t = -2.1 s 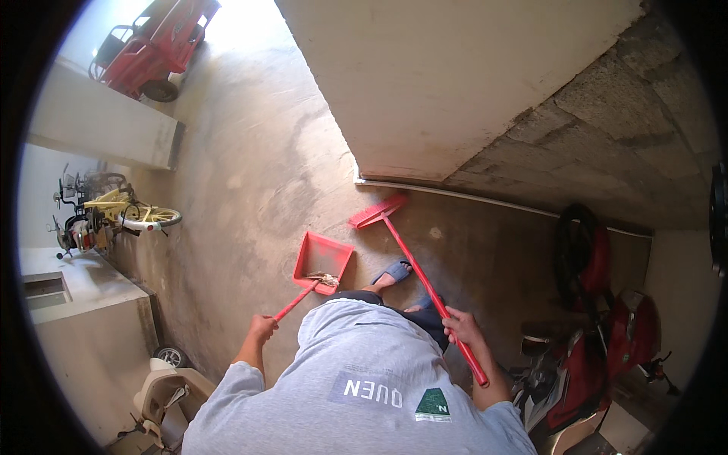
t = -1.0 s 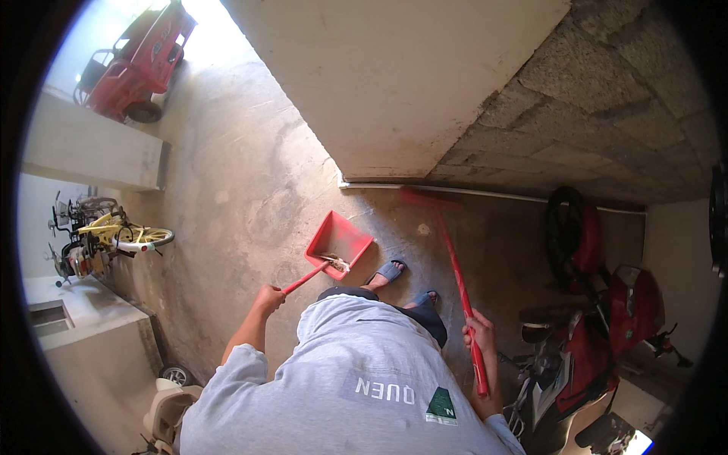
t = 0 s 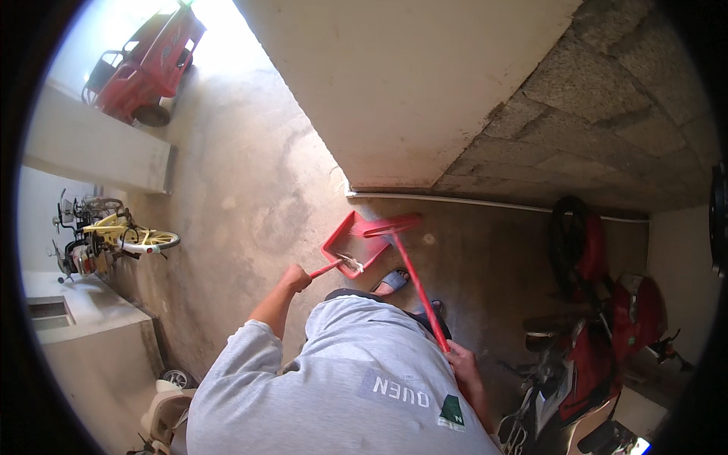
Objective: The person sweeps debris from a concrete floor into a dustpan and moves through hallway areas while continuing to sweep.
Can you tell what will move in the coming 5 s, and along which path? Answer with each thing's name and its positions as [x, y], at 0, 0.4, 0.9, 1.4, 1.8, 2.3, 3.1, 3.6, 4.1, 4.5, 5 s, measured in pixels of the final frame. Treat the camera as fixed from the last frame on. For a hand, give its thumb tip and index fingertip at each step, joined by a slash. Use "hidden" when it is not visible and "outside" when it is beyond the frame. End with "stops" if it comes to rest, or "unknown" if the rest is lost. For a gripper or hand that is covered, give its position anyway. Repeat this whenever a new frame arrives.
red broom: [392, 229] [473, 269] [460, 289] [460, 378] [399, 444] [362, 441] outside outside outside outside outside
red long-handled dustpan: [354, 246] [357, 246] [358, 231] [419, 268] [449, 312] [450, 378] [457, 434] [456, 449] outside outside outside
left hand: [305, 280]/[300, 285] [292, 286]/[290, 287] [292, 248]/[286, 247] [341, 247]/[336, 240] [383, 270]/[380, 262] [435, 330]/[434, 322] [461, 402]/[461, 396] [464, 428]/[466, 423] outside outside outside
right hand: [445, 353]/[445, 342] [443, 374]/[443, 369] [417, 346]/[409, 348] [403, 400]/[399, 398] [365, 431]/[365, 428] [326, 428]/[328, 423] outside outside outside outside outside

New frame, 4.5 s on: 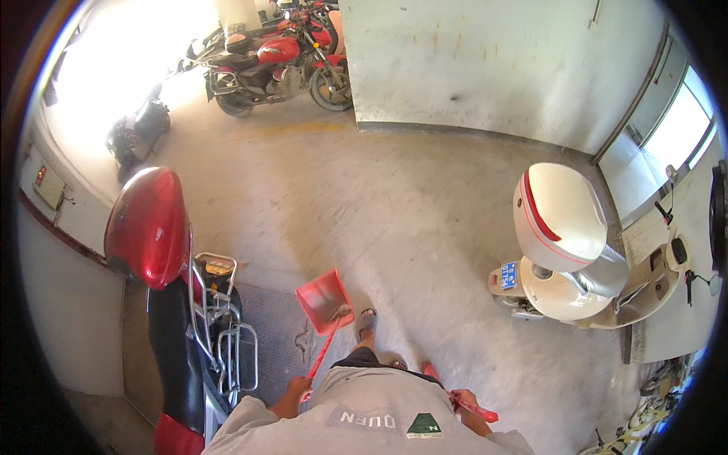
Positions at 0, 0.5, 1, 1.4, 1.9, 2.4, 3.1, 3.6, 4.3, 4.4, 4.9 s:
red broom: [432, 375] [430, 327] [427, 281] [420, 280] [423, 267] [430, 251] [438, 165] [419, 157] [413, 101] [413, 97] [414, 88]
red long-handled dustpan: [325, 304] [315, 285] [302, 275] [304, 253] [330, 187] [342, 182] [340, 174] [342, 173] [344, 163] stops
left hand: [311, 381]/[312, 386] [299, 354]/[299, 360] [295, 338]/[294, 344] [290, 305]/[284, 313] [300, 240]/[298, 246] [310, 223]/[306, 230] [323, 200]/[316, 204] [313, 188]/[310, 194] [314, 170]/[311, 175] stops
right hand: [452, 392]/[450, 396] [454, 340]/[452, 343] [447, 302]/[446, 305] [438, 294]/[436, 297] [435, 271]/[433, 274] [443, 255]/[441, 256] [448, 181]/[446, 182] [430, 177]/[428, 183] [446, 105]/[440, 115] [444, 96]/[438, 111] [448, 87]/[452, 88]

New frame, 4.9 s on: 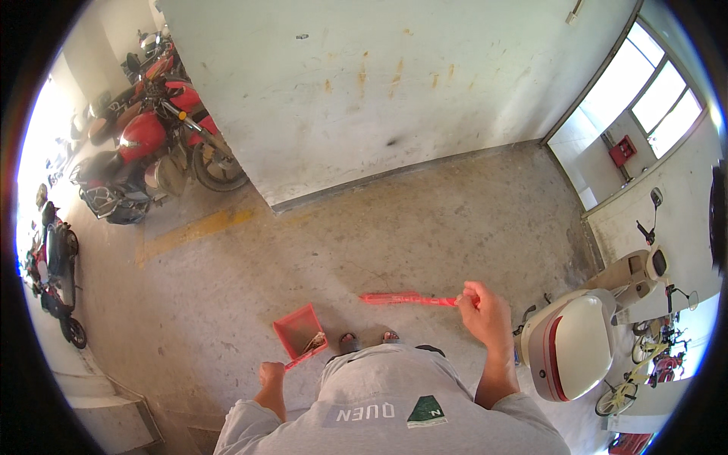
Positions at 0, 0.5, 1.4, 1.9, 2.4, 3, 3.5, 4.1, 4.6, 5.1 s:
red broom: [400, 298] [400, 297] [400, 300] [397, 301] [371, 309] [360, 310] [360, 309] [359, 309] [364, 305] [362, 311]
right hand: [465, 298]/[468, 288] [453, 287]/[452, 281] [442, 289]/[444, 283] [444, 293]/[445, 286] [442, 285]/[443, 278] [432, 274]/[432, 270] [433, 272]/[432, 268] [431, 271]/[429, 266] [434, 270]/[432, 266] [441, 267]/[439, 264]

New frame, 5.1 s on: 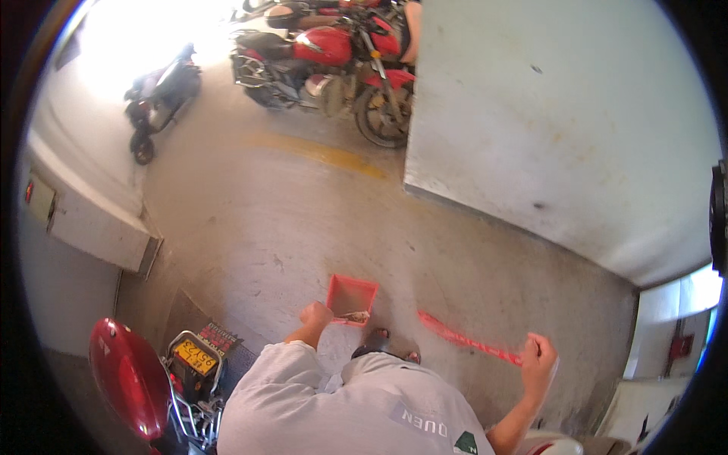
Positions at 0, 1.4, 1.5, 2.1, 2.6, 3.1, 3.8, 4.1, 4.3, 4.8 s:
red broom: [448, 333] [425, 343] [425, 342] [425, 342] [425, 345] [463, 337] [480, 345] [479, 341] [479, 342] [521, 351]
red long-handled dustpan: [350, 301] [344, 301] [344, 301] [344, 301] [344, 302] [353, 302] [364, 305] [367, 307] [371, 308] [415, 295]
left hand: [324, 311]/[319, 311] [330, 309]/[328, 309] [330, 309]/[329, 309] [331, 309]/[329, 308] [332, 309]/[328, 309] [324, 309]/[315, 311] [318, 329]/[315, 330] [326, 333]/[328, 328] [335, 324]/[335, 319] [369, 310]/[367, 306]
right hand: [533, 342]/[531, 339] [523, 320]/[519, 319] [523, 320]/[519, 319] [522, 319]/[518, 318] [520, 323]/[516, 322] [510, 335]/[512, 330] [473, 437]/[480, 423] [446, 439]/[452, 423] [464, 408]/[465, 398] [522, 384]/[519, 376]

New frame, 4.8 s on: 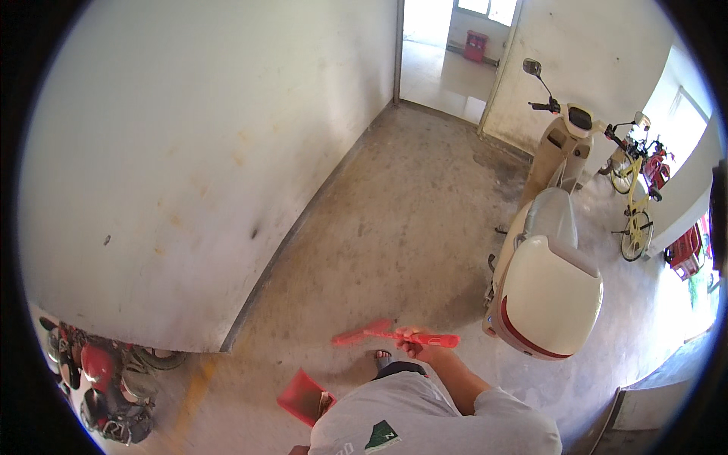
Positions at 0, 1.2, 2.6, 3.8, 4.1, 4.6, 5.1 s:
red broom: [366, 333] [434, 238] [460, 151] [453, 96] [458, 88] [464, 88] [470, 82]
red long-handled dustpan: [306, 398] [323, 258] [383, 159] [401, 114] [406, 108] [422, 99] [441, 85]
left hand: [312, 442]/[310, 440] [297, 310]/[293, 314] [347, 183]/[345, 186] [379, 122]/[376, 125] [382, 114]/[380, 116] [397, 97]/[393, 97] [423, 79]/[420, 81]
right hand: [406, 335]/[398, 333] [441, 276]/[440, 277] [467, 196]/[468, 198] [472, 127]/[471, 129] [473, 114]/[472, 116] [468, 106]/[468, 108] [468, 97]/[469, 100]

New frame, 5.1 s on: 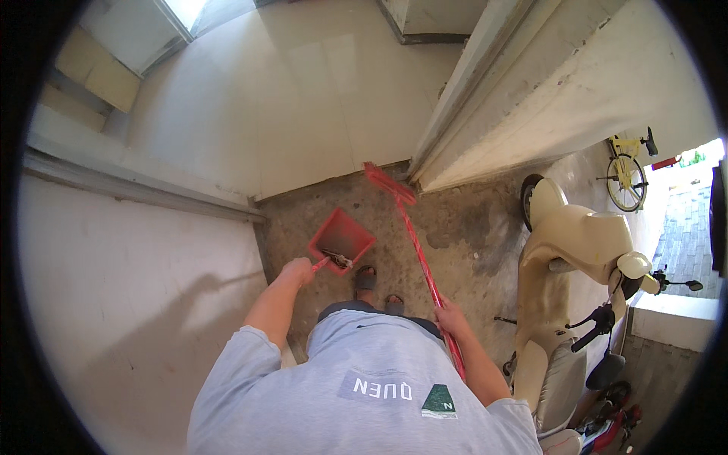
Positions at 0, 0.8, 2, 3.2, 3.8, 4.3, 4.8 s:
red broom: [394, 189] [378, 201] [385, 128] [387, 81] [386, 63] [396, 71] [436, 28]
red long-handled dustpan: [341, 242] [348, 239] [288, 178] [273, 90] [270, 72] [278, 63] [302, 38]
left hand: [309, 277]/[304, 276] [322, 267]/[318, 263] [266, 256]/[268, 259] [241, 135]/[242, 138] [239, 115]/[240, 117] [243, 94]/[243, 97] [263, 57]/[263, 60]
right hand: [436, 309]/[436, 294] [431, 326]/[430, 311] [432, 219]/[433, 209] [379, 156]/[382, 157] [368, 139]/[374, 138] [357, 146]/[361, 147] [416, 66]/[420, 68]

